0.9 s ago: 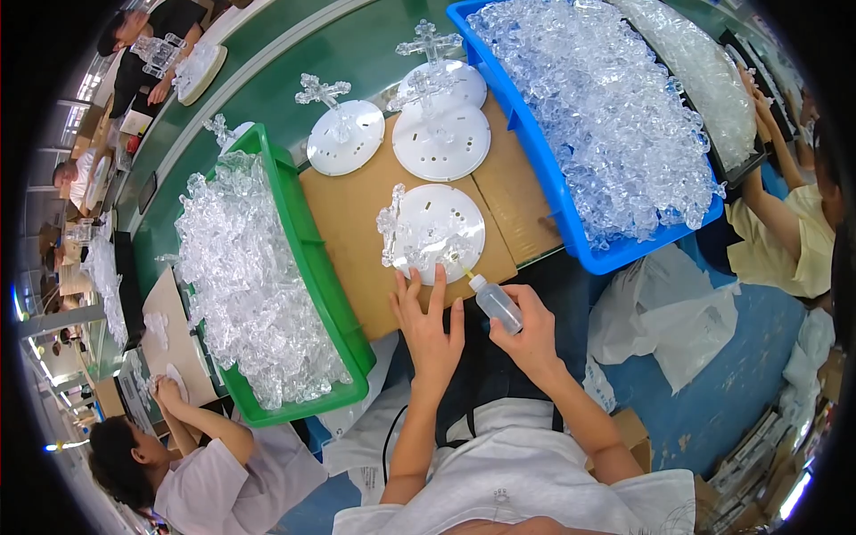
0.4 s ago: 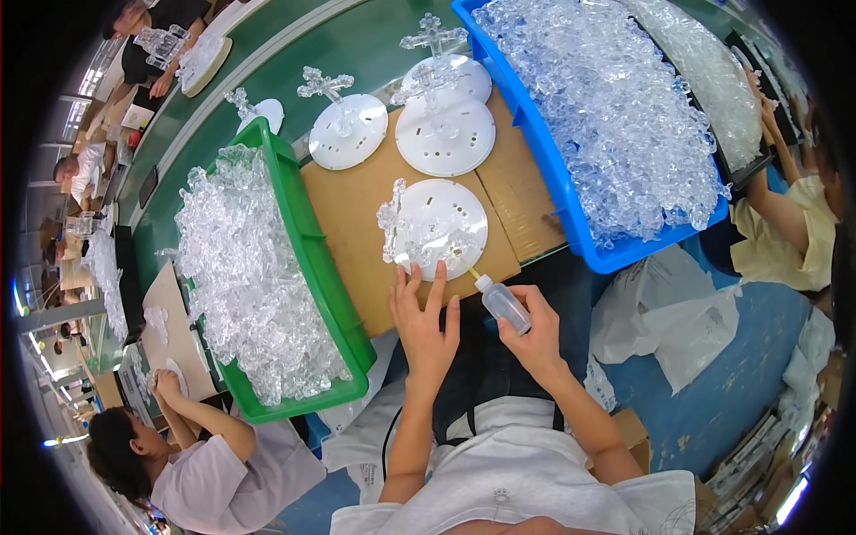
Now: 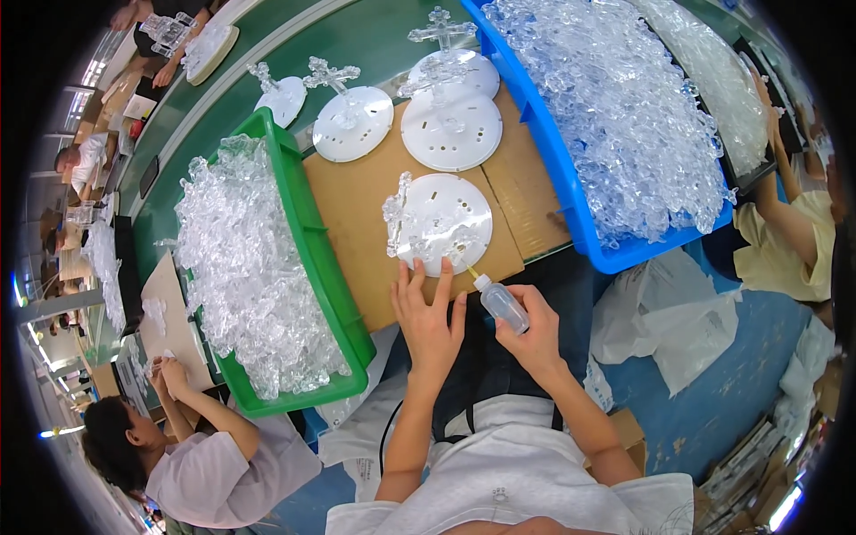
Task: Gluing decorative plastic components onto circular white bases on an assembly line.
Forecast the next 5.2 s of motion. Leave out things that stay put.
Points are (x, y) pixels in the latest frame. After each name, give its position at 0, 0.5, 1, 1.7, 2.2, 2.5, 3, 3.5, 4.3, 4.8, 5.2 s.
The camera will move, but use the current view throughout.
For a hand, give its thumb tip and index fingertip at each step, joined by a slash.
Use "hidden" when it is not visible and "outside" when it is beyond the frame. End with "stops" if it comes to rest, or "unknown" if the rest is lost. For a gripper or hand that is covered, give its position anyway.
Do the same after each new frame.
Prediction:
small glue bottle with yellow nozzle: (502, 304) (520, 302) (499, 305) (501, 304) (508, 301) (516, 300) (511, 303) (533, 264) (534, 203) (533, 209) (519, 209)
left hand: (460, 295)/(447, 261) (471, 307)/(455, 279) (436, 291)/(426, 262) (442, 292)/(431, 261) (442, 289)/(426, 262) (455, 263)/(444, 235) (441, 270)/(446, 252) (453, 259)/(439, 241) (460, 258)/(437, 245) (459, 255)/(439, 244) (459, 262)/(438, 251)
right hand: (498, 320)/(507, 291) (513, 319)/(523, 290) (496, 320)/(505, 294) (501, 319)/(508, 294) (504, 315)/(514, 290) (513, 314)/(524, 287) (506, 322)/(518, 289) (520, 283)/(543, 257) (519, 220)/(551, 193) (515, 228)/(552, 198) (623, 193)/(624, 162)

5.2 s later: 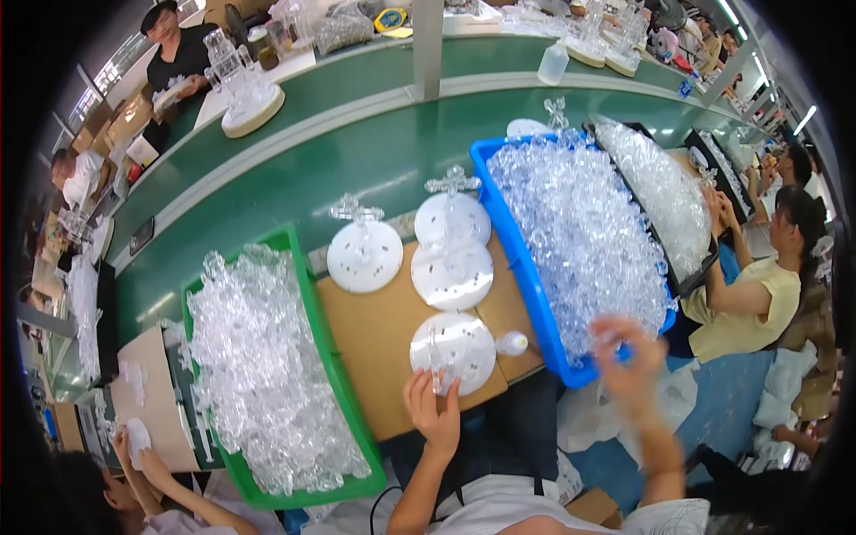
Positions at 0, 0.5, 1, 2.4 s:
white round base with clear cross: (530, 131) (558, 134) (477, 125) (386, 302)
left hand: (453, 383)/(438, 374) (466, 396)/(445, 396) (462, 378)/(447, 373) (473, 369)/(450, 358)
right hand: (591, 329)/(593, 308) (578, 111)/(580, 104) (550, 64)/(541, 44) (487, 368)/(488, 345)

